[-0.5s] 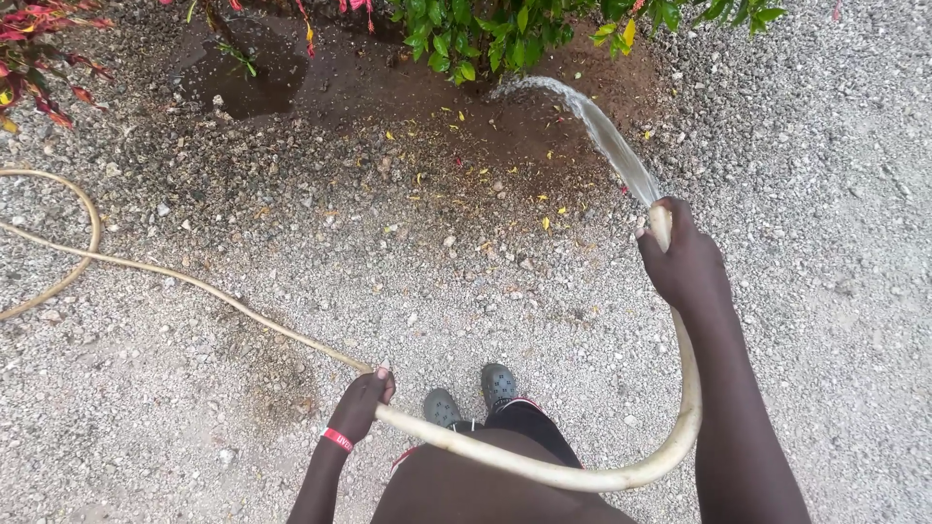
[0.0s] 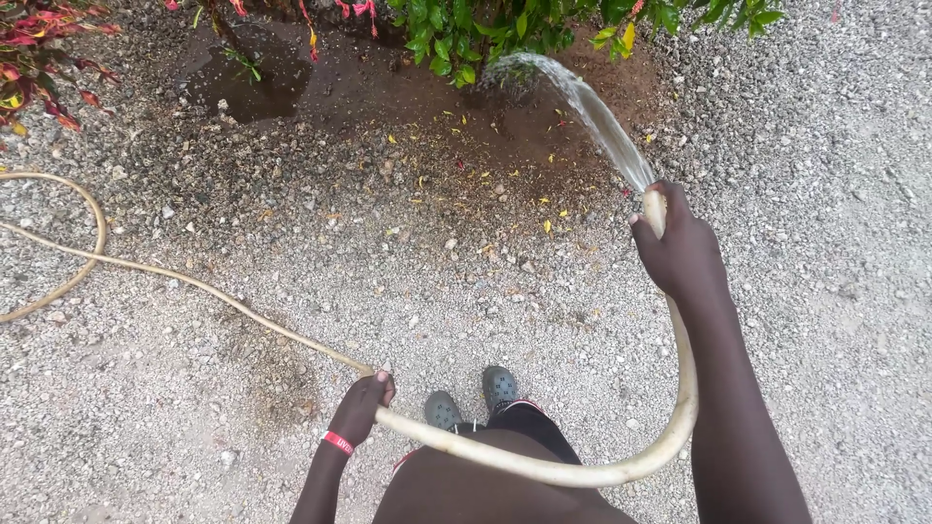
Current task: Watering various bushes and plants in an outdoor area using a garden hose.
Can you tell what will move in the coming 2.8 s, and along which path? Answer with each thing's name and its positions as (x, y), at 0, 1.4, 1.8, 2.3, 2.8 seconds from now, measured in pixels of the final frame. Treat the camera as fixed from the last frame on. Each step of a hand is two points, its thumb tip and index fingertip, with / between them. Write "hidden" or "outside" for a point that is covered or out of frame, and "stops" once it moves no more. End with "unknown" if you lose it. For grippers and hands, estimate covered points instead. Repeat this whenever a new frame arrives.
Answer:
right hand: (637, 220)/(651, 194) (628, 221)/(642, 195) (623, 231)/(638, 204) (629, 250)/(643, 225) (645, 251)/(661, 228)

